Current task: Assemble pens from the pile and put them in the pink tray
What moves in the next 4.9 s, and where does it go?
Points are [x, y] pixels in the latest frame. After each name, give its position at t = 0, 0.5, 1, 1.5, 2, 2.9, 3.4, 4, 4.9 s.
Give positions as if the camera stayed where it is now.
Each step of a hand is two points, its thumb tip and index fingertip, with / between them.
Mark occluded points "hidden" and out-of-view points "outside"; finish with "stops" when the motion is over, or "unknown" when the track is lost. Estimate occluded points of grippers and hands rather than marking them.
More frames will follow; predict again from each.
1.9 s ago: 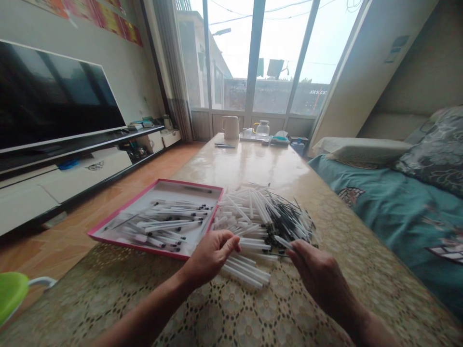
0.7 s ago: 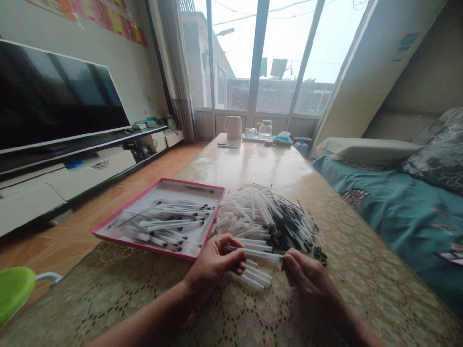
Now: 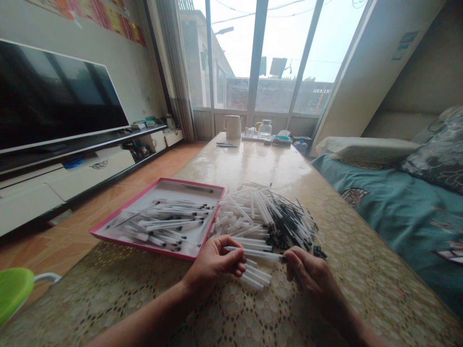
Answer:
translucent white pen: [255, 253] [253, 251] [254, 251] [253, 251] [252, 250] [240, 228] [245, 232] hidden hidden
left hand: [248, 250]/[241, 253] [247, 249]/[241, 252] [247, 248]/[241, 251] [247, 248]/[241, 251] [247, 247]/[240, 250] [235, 235]/[229, 223] [237, 237]/[229, 222] [243, 244]/[242, 235] [170, 224]/[172, 225]
right hand: [288, 256]/[286, 269] [285, 258]/[282, 260] [287, 257]/[281, 264] [285, 258]/[281, 256] [283, 259]/[280, 260] [330, 233]/[334, 237] unknown

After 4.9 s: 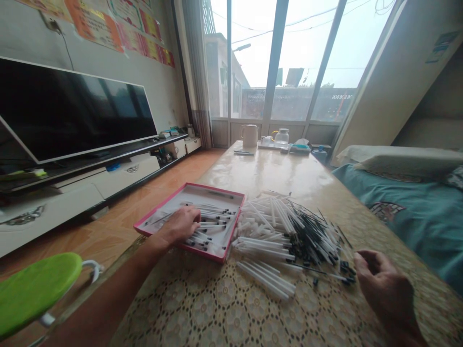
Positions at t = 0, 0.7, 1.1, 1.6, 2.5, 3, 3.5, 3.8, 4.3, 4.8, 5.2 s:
translucent white pen: [194, 222] [250, 240] [294, 274] [292, 276] [291, 278] [298, 256] [292, 264] [286, 267] [282, 255] [276, 243] [279, 254]
left hand: [197, 225]/[198, 226] [250, 243]/[253, 245] [284, 275]/[288, 276] [288, 278]/[286, 276] [279, 263]/[263, 287] [261, 242]/[260, 221] [272, 304]/[288, 310] [270, 280]/[282, 286] [267, 262]/[279, 263] [266, 260]/[279, 252] [265, 256]/[272, 252]
right hand: [355, 257]/[357, 257] [330, 258]/[328, 257] [304, 279]/[299, 276] [299, 284]/[304, 295] [307, 282]/[319, 294] [306, 268]/[300, 269] [302, 276]/[302, 283] [296, 276]/[295, 280] [301, 270]/[295, 273] [292, 251]/[287, 253] [291, 261]/[289, 262]

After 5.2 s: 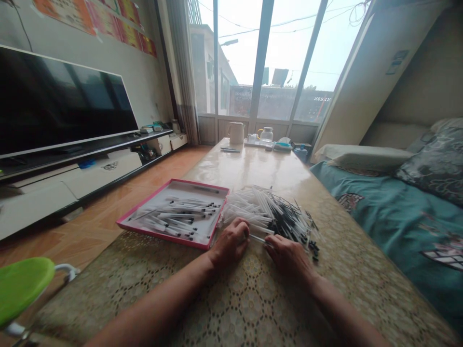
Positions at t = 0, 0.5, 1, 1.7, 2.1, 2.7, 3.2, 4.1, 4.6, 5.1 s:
translucent white pen: [258, 239] [259, 233] [258, 231] [251, 233] stops
left hand: [246, 242]/[252, 238] [247, 233]/[249, 232] [248, 230]/[247, 224] [247, 231]/[248, 230] stops
right hand: [269, 245]/[267, 246] [275, 237]/[273, 236] [281, 235]/[281, 248] [274, 239]/[275, 251] [275, 239]/[276, 251] [274, 242]/[271, 242] [277, 240]/[274, 250] [276, 240]/[272, 245] [287, 233]/[287, 231] [280, 238]/[278, 244]

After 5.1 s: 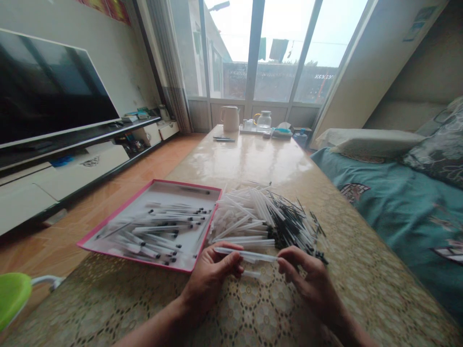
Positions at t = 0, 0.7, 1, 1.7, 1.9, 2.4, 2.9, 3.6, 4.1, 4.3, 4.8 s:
translucent white pen: [247, 254] [242, 244] hidden hidden hidden hidden hidden hidden hidden hidden hidden
translucent white pen: hidden hidden hidden [162, 219] [164, 217] [264, 279] [261, 281] [263, 291] [259, 277] [258, 272] [250, 261]
left hand: [239, 254]/[241, 251] [240, 252]/[224, 222] [264, 327]/[272, 309] [162, 223]/[168, 223] [170, 220]/[176, 219] [252, 285]/[257, 280] [252, 287]/[252, 284] [251, 287]/[240, 303] [236, 251]/[233, 230] [257, 282]/[254, 267] [241, 258]/[240, 259]
right hand: [282, 260]/[280, 265] [320, 232]/[319, 232] [315, 238]/[314, 236] [308, 241]/[307, 238] [303, 245]/[302, 241] [272, 286]/[270, 286] [269, 288]/[273, 296] [269, 293]/[282, 300] unknown

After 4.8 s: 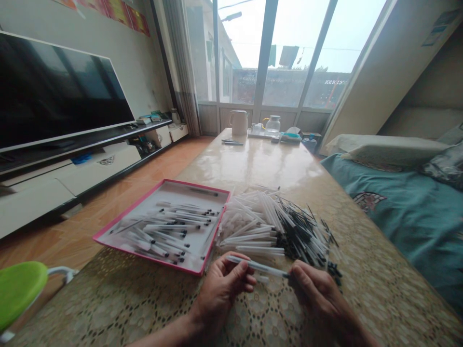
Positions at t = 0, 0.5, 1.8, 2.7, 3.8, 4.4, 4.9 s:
translucent white pen: [259, 266] [259, 266] [258, 264] [258, 264] [251, 256] [258, 253] hidden
thin pen refill: hidden hidden hidden hidden [326, 238] [303, 244] [304, 245]
left hand: [250, 262]/[249, 263] [250, 262]/[248, 264] [249, 261]/[248, 262] [250, 261]/[247, 262] [247, 258]/[243, 248] [261, 280]/[260, 259] [198, 226]/[207, 224]
right hand: [294, 269]/[298, 296] [288, 273]/[294, 293] [285, 275]/[283, 276] [287, 274]/[284, 277] [347, 246]/[348, 251] [317, 251]/[325, 259] [319, 254]/[320, 256]

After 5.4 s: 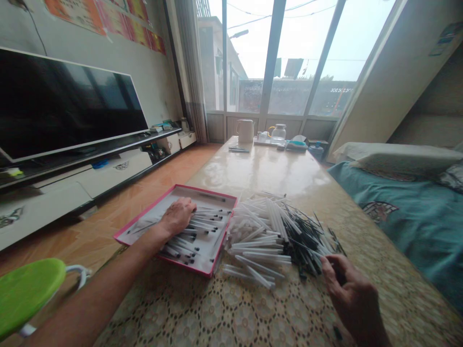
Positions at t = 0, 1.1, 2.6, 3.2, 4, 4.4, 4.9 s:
translucent white pen: [190, 210] [275, 297] [270, 294] [299, 274] [267, 282] [264, 270] [264, 270]
left hand: [194, 213]/[196, 216] [271, 304]/[266, 300] [265, 297]/[266, 294] [260, 276]/[256, 297] [266, 280]/[266, 280] [256, 266]/[255, 265] [255, 266]/[254, 266]
right hand: [322, 262]/[323, 263] [283, 304]/[289, 315] [274, 297]/[292, 325] [300, 282]/[306, 295] [284, 292]/[277, 290] [297, 279]/[299, 302] [296, 280]/[295, 296]

